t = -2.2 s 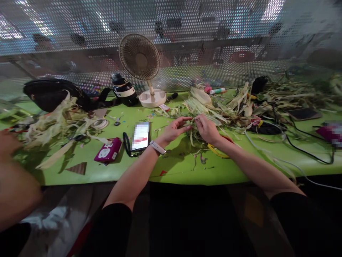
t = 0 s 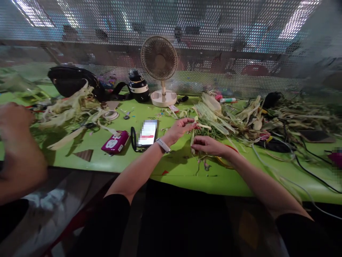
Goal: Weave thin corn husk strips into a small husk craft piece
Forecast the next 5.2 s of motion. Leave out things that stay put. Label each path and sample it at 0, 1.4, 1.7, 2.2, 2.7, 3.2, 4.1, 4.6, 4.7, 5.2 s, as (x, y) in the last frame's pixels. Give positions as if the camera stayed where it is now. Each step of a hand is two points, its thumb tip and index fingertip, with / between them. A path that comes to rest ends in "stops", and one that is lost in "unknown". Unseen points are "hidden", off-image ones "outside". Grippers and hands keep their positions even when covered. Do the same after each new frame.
small woven corn husk strip piece: (194, 128) (198, 129) (197, 130) (199, 130) (198, 128) (198, 125) (200, 129) (200, 133) stops
left hand: (198, 125)/(196, 123) (201, 129)/(197, 125) (201, 128)/(194, 124) (201, 128)/(194, 125) (194, 126)/(195, 126) (201, 131)/(197, 130) (200, 134)/(198, 132) (203, 136)/(200, 135) stops
right hand: (190, 148)/(195, 149) (196, 131)/(199, 129) (196, 131)/(200, 131) (200, 132)/(201, 130) (199, 131)/(200, 127) (201, 130)/(202, 127) (204, 131)/(203, 127) (203, 135)/(200, 134) stops

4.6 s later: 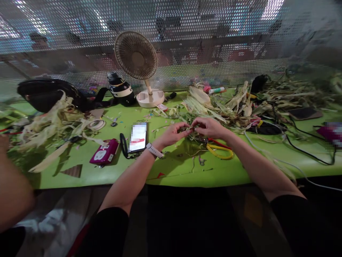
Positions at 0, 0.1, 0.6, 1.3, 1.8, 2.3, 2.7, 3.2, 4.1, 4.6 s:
small woven corn husk strip piece: (191, 129) (191, 129) (191, 130) (187, 125) (185, 123) (185, 123) (187, 125) (188, 125) (193, 131) (194, 136)
left hand: (194, 132)/(191, 132) (194, 132)/(191, 132) (194, 130)/(190, 134) (187, 120)/(190, 122) (186, 119)/(186, 118) (182, 116)/(183, 118) (188, 120)/(186, 123) (191, 126)/(186, 129) (195, 133)/(192, 134) (198, 137)/(195, 140)
right hand: (194, 130)/(191, 130) (196, 128)/(194, 128) (193, 130)/(193, 130) (202, 112)/(203, 114) (184, 130)/(190, 134) (189, 125)/(194, 129) (191, 124)/(191, 126) (194, 120)/(196, 125) (196, 128)/(196, 127) (191, 126)/(195, 129)

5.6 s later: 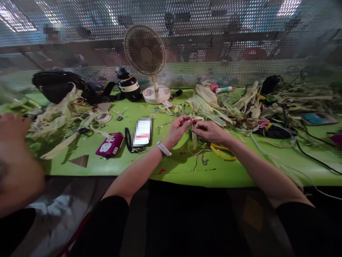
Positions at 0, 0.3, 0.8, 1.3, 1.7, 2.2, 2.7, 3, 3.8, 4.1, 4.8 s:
left hand: (194, 121)/(191, 120) (189, 117)/(189, 117) (197, 125)/(195, 128) (193, 121)/(192, 123) (192, 120)/(187, 122) (195, 120)/(189, 125) (193, 117)/(187, 124) (193, 117)/(187, 124) (193, 117)/(185, 125) (195, 119)/(187, 127) (198, 124)/(189, 130)
right hand: (190, 132)/(199, 134) (200, 110)/(202, 120) (202, 110)/(202, 117) (201, 110)/(204, 117) (194, 120)/(200, 118) (192, 124)/(197, 128) (190, 125)/(193, 128) (191, 125)/(193, 128) (193, 125)/(195, 129) (194, 125)/(195, 128) (196, 120)/(202, 128)

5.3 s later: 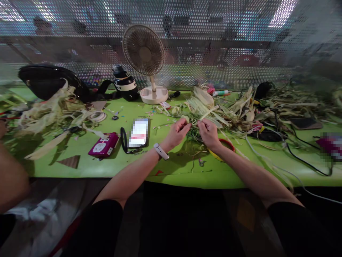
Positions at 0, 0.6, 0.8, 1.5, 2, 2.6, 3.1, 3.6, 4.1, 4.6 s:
small woven corn husk strip piece: (193, 123) (194, 123) (193, 125) (191, 121) (187, 118) (186, 121) (189, 125) (191, 124) stops
left hand: (194, 125)/(185, 130) (197, 127)/(190, 129) (197, 129)/(189, 131) (192, 125)/(191, 121) (188, 117)/(184, 128) (186, 121)/(181, 124) (189, 125)/(190, 129) (193, 123)/(194, 126) (193, 123)/(191, 120) (193, 122)/(190, 124)
right hand: (198, 121)/(203, 130) (196, 121)/(201, 130) (195, 122)/(199, 131) (192, 120)/(196, 128) (189, 126)/(191, 122) (189, 130)/(186, 128) (192, 125)/(194, 125) (192, 124)/(195, 123) stops

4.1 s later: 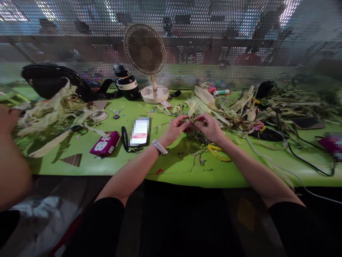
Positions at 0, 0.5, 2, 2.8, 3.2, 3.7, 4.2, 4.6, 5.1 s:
small woven corn husk strip piece: (191, 122) (192, 120) (194, 125) (192, 122) (193, 125) (190, 120) (182, 111) (186, 116) (187, 120)
left hand: (194, 122)/(192, 119) (194, 121)/(191, 123) (194, 128)/(194, 125) (191, 125)/(186, 125) (195, 128)/(190, 128) (190, 122)/(185, 122) (185, 112)/(178, 116) (186, 117)/(180, 117) (187, 121)/(182, 121)
right hand: (192, 123)/(196, 121) (193, 122)/(196, 121) (196, 119)/(198, 122) (206, 109)/(206, 116) (191, 123)/(195, 129) (193, 121)/(199, 127) (188, 137)/(195, 138) (197, 129)/(192, 120) (197, 123)/(199, 124)

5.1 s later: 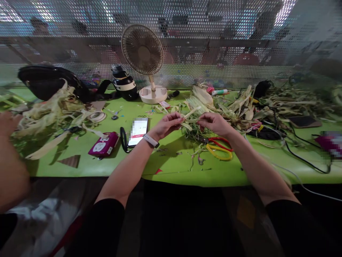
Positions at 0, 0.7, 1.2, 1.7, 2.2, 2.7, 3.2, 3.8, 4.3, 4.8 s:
small woven corn husk strip piece: (185, 120) (193, 128) (194, 125) (195, 124) (194, 126) (195, 125) (195, 125) (192, 118) (192, 119) (190, 123)
left hand: (185, 121)/(180, 121) (194, 136)/(193, 133) (195, 128)/(193, 125) (195, 123)/(190, 128) (193, 127)/(191, 130) (196, 127)/(191, 127) (191, 126)/(186, 124) (189, 123)/(184, 122) (190, 122)/(186, 122) (193, 125)/(188, 124)
right hand: (195, 123)/(197, 124) (193, 122)/(194, 122) (198, 118)/(199, 117) (199, 119)/(199, 116) (197, 124)/(196, 122) (199, 119)/(200, 117) (201, 110)/(193, 125) (200, 118)/(201, 112) (200, 117)/(205, 118) (190, 125)/(193, 123)

